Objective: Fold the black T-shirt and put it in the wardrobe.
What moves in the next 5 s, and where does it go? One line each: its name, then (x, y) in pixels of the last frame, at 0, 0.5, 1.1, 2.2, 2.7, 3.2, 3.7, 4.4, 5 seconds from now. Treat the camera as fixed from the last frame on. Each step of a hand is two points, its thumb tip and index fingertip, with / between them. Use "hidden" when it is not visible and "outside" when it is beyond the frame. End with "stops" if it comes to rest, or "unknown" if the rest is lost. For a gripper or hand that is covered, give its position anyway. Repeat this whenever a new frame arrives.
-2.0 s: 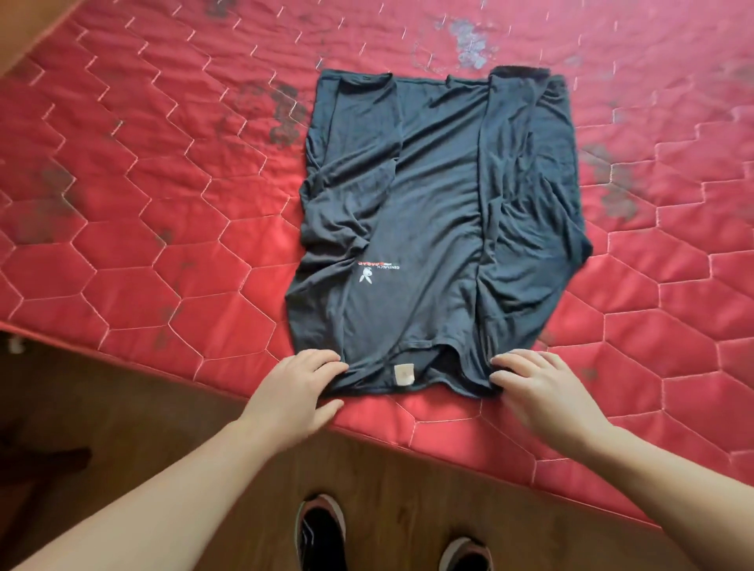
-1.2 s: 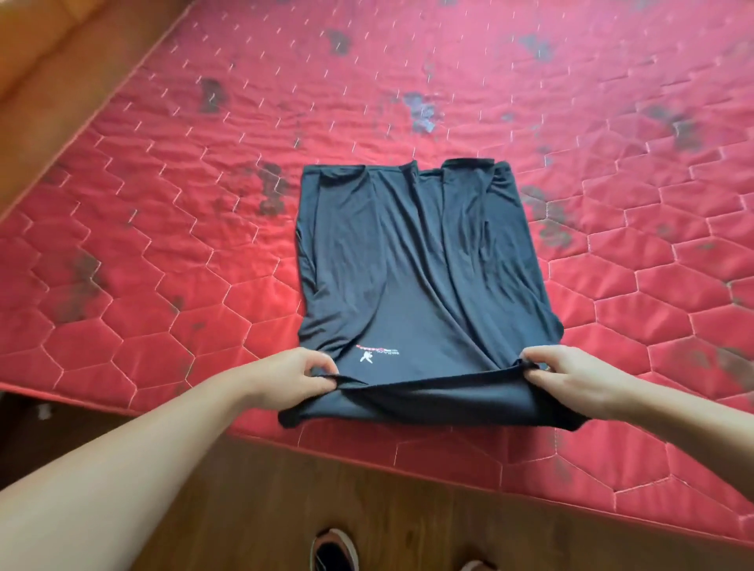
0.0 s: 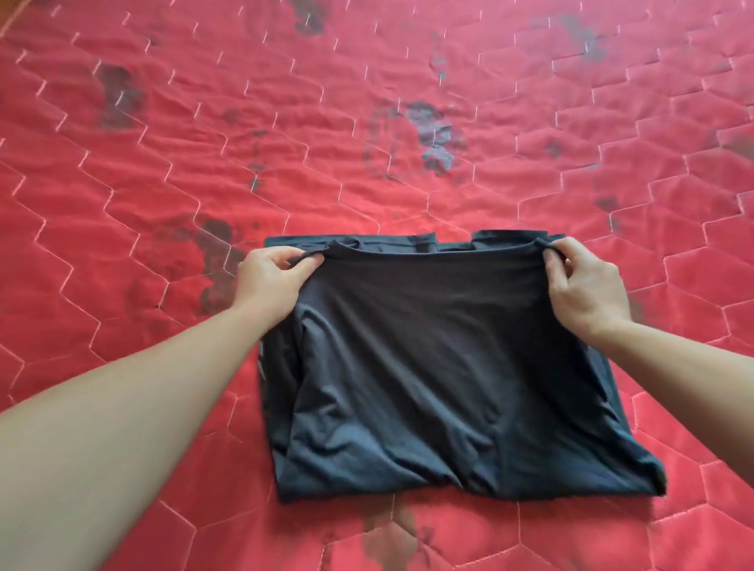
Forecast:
black T-shirt: (442, 365) (443, 359) (440, 358) (436, 342) (451, 348) (450, 354) (444, 383) (448, 399) (468, 413)
left hand: (320, 255)/(319, 261) (330, 236)/(324, 238) (305, 243)/(299, 246) (415, 309)/(405, 264) (421, 443)/(408, 393) (286, 472)/(315, 449) (488, 556)/(488, 503) (584, 561)/(576, 551) (607, 562)/(600, 522)
right hand: (547, 250)/(545, 254) (516, 236)/(522, 247) (518, 239)/(531, 243) (465, 319)/(471, 278) (520, 451)/(508, 389) (613, 461)/(602, 447) (530, 544)/(522, 524) (608, 508)/(566, 474) (589, 416)/(548, 393)

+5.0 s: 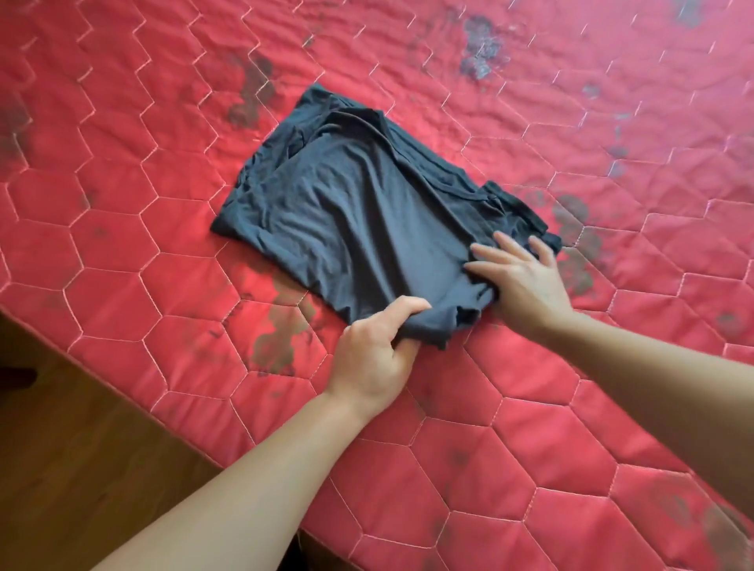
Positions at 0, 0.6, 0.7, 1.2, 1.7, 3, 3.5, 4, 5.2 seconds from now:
black T-shirt: (377, 218) (360, 242) (359, 244) (338, 222) (319, 204) (329, 200) (325, 124) outside (376, 244)
left hand: (420, 328)/(431, 303) (288, 264)/(296, 282) (261, 255)/(272, 261) (232, 216)/(244, 225) (205, 162)/(188, 162) (289, 300)/(308, 243) (179, 117)/(194, 118) outside (405, 324)/(427, 310)
right hand: (495, 296)/(468, 268) (465, 267)/(470, 277) (434, 253)/(454, 257) (420, 181)/(424, 183) (368, 131)/(358, 107) (433, 250)/(402, 221) (429, 58)/(429, 67) outside (459, 349)/(450, 301)

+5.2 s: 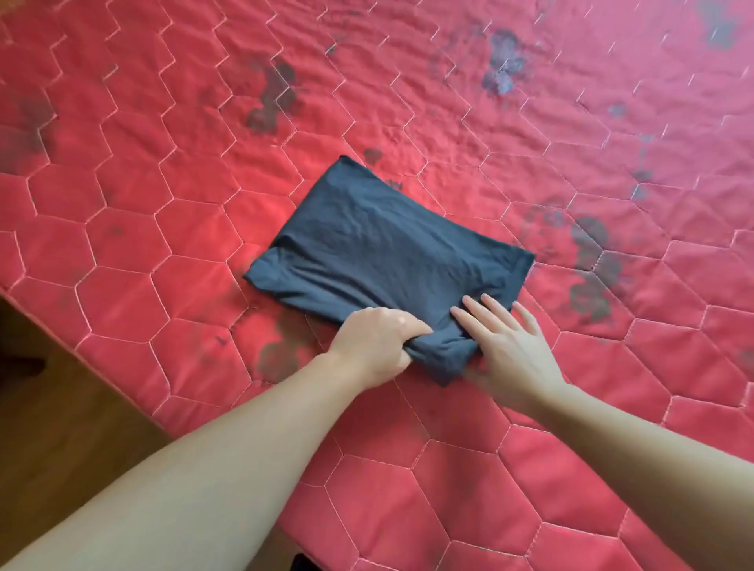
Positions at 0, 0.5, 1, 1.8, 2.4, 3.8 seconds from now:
black T-shirt: (389, 259) (377, 245) (325, 281) (316, 286) (312, 291) (306, 283)
left hand: (414, 344)/(437, 329) (340, 246)/(352, 243) (266, 281)/(292, 298) (247, 292)/(283, 299) (256, 296)/(278, 303) (338, 326)/(310, 278)
right hand: (467, 371)/(460, 320) (441, 300)/(432, 273) (377, 264)/(366, 278) (374, 340)/(367, 277) (352, 258)/(358, 270) (342, 269)/(373, 230)

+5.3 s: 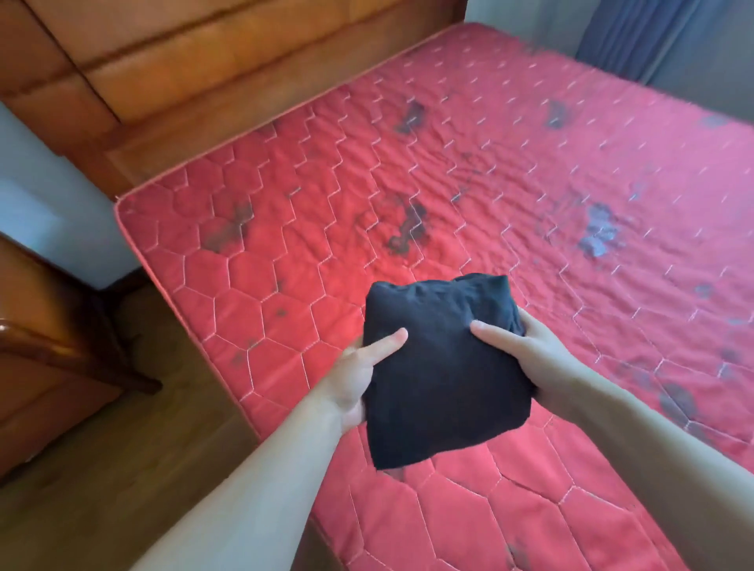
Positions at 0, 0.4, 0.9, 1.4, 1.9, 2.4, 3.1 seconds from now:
black T-shirt: (442, 365) outside hidden hidden hidden hidden hidden
left hand: (409, 335)/(421, 335) outside/(274, 6) unknown

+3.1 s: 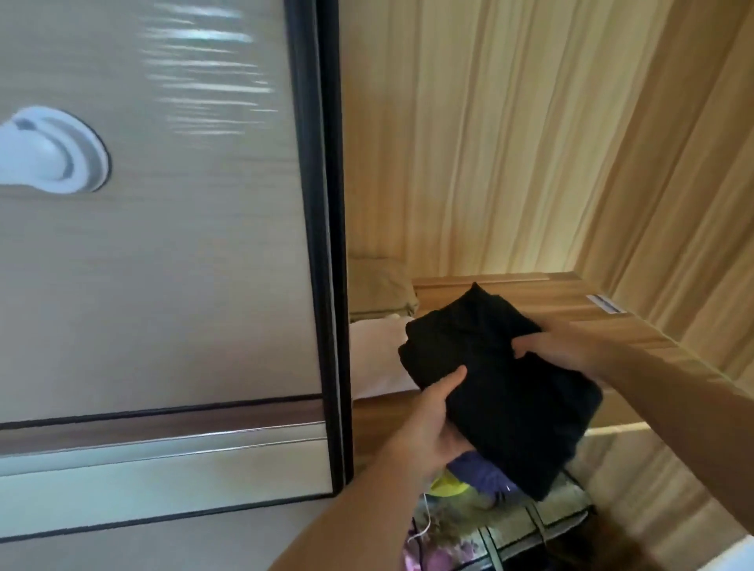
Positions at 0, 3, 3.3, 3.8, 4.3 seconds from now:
sliding wardrobe door: hidden (370, 227) (424, 230) (496, 227) (572, 220)
left hand: (472, 369)/(484, 377) (485, 361)/(443, 270) (509, 345)/(510, 261) (632, 321)/(721, 255) outside
right hand: (515, 356)/(499, 345) (440, 311)/(413, 306) (529, 290)/(511, 286) (727, 281)/(690, 288) outside

